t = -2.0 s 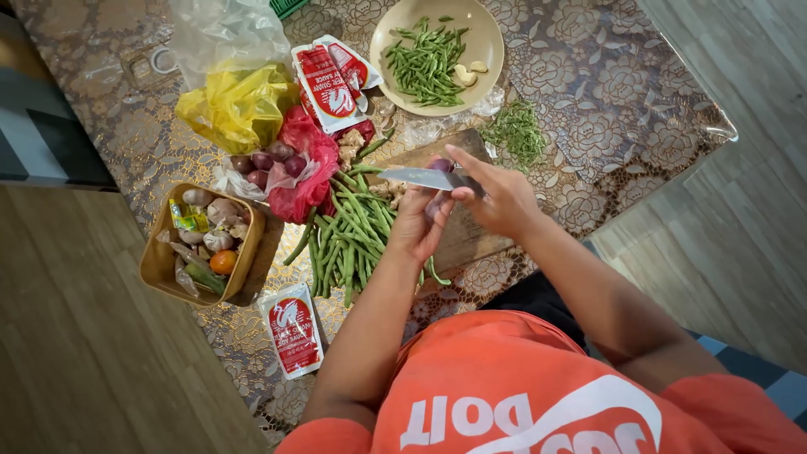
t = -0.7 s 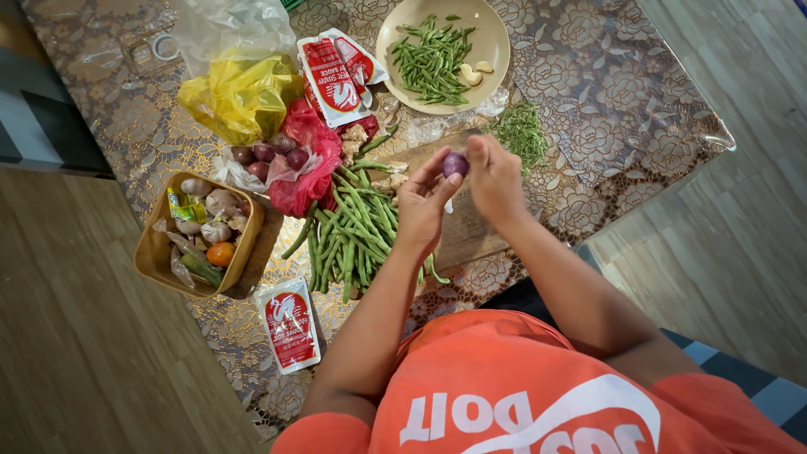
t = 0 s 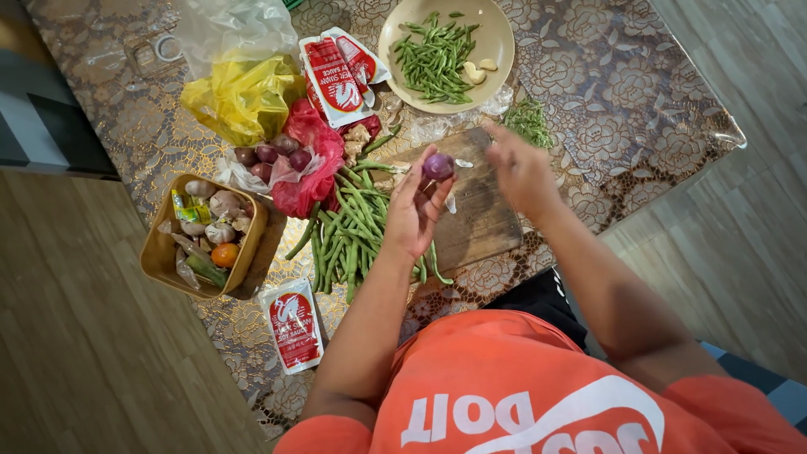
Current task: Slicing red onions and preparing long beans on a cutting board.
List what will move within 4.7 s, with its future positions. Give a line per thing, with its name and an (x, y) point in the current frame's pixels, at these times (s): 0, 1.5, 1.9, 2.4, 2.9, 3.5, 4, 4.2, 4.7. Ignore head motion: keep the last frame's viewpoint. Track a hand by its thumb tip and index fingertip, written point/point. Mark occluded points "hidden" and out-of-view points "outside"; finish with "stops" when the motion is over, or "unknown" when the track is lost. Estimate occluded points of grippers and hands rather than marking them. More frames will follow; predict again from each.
kitchen knife with blue handle: (435, 169) (487, 146) (489, 146) (459, 192) (528, 122) (497, 201) (484, 205) (479, 205) (482, 220)
small red onion: (438, 166) (432, 160) (438, 170) (422, 197) (442, 202) (465, 196) (471, 198) (470, 198) (459, 203)
left hand: (417, 166)/(432, 147) (425, 171)/(424, 145) (425, 173)/(434, 155) (414, 194)/(418, 184) (453, 210)/(443, 191) (467, 203)/(457, 189) (475, 202)/(469, 199) (471, 205)/(468, 201) (467, 199)/(460, 193)
right hand: (489, 147)/(484, 135) (451, 188)/(439, 152) (499, 142)/(491, 127) (446, 218)/(443, 218) (504, 129)/(498, 128) (505, 220)/(507, 215) (501, 232)/(506, 233) (501, 232)/(500, 227) (497, 244)/(502, 240)

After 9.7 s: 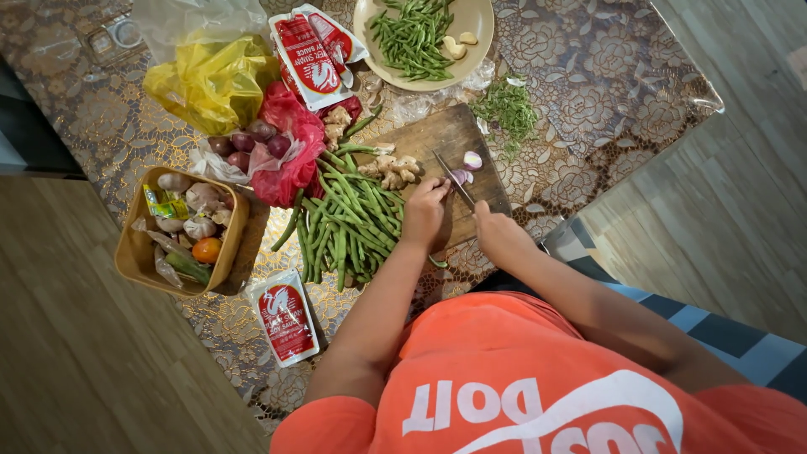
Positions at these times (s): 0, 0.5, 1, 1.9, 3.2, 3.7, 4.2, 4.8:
kitchen knife with blue handle: (463, 192) (462, 190) (461, 189) (457, 187) (456, 193) (454, 191) (452, 190) (481, 194)
right hand: (474, 215)/(483, 217) (475, 213)/(484, 217) (471, 213)/(480, 217) (476, 215)/(482, 214) (482, 224)/(482, 218) (480, 222)/(479, 217) (477, 220)/(477, 213) (491, 216)/(499, 219)

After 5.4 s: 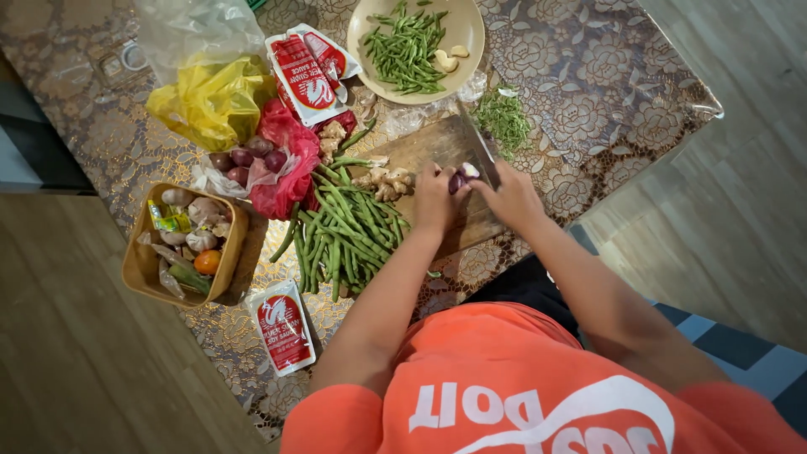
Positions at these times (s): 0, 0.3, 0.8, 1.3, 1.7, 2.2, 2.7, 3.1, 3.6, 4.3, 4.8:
kitchen knife with blue handle: (487, 164) (491, 154) (508, 143) (513, 150) (519, 155) (487, 174) (476, 198) stops
small red onion: (456, 182) (453, 173) (459, 136) (462, 128) (474, 129) (459, 131) stops
red onion half: (469, 172) (476, 166) (488, 157) (493, 166) (498, 167) (468, 187) (459, 195) stops
left hand: (468, 188)/(451, 172) (461, 176)/(452, 169) (473, 147)/(455, 121) (466, 170)/(464, 174) (463, 144)/(469, 126) (470, 195)/(469, 179) (454, 207)/(460, 189) (453, 203)/(461, 188) (454, 201)/(461, 188) (451, 202)/(461, 192) (454, 201)/(458, 194)
right hand: (474, 180)/(488, 173) (474, 170)/(480, 167) (489, 157)/(492, 161) (495, 163)/(498, 170) (500, 168)/(504, 174) (480, 180)/(477, 190) (493, 225)/(496, 220) (494, 235)/(495, 231) (488, 233)/(496, 234) (489, 229)/(498, 231) (486, 225)/(495, 227)

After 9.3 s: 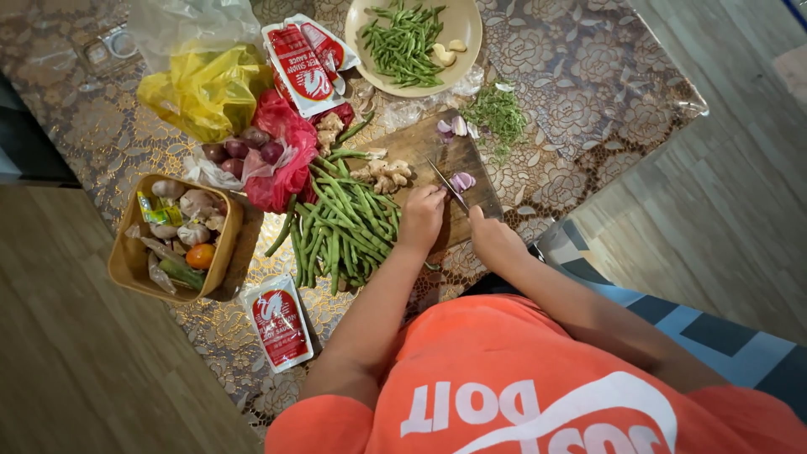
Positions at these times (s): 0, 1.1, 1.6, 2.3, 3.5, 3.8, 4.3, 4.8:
kitchen knife with blue handle: (456, 195) (457, 198) (455, 196) (454, 197) (498, 214) (497, 185) (474, 160) (466, 140)
red onion half: (460, 183) (462, 186) (463, 185) (461, 187) (455, 186) (455, 184) (458, 175) (446, 151)
left hand: (442, 198)/(444, 191) (435, 196)/(439, 190) (436, 194)/(439, 188) (434, 198)/(436, 190) (439, 185)/(450, 165) (445, 193)/(437, 184) (453, 188)/(443, 169) (435, 160)/(431, 135)
right hand: (475, 225)/(479, 223) (470, 223)/(480, 224) (474, 223)/(478, 223) (468, 219)/(477, 220) (505, 230)/(518, 224) (481, 210)/(497, 201) (463, 184)/(476, 179) (455, 165)/(464, 158)

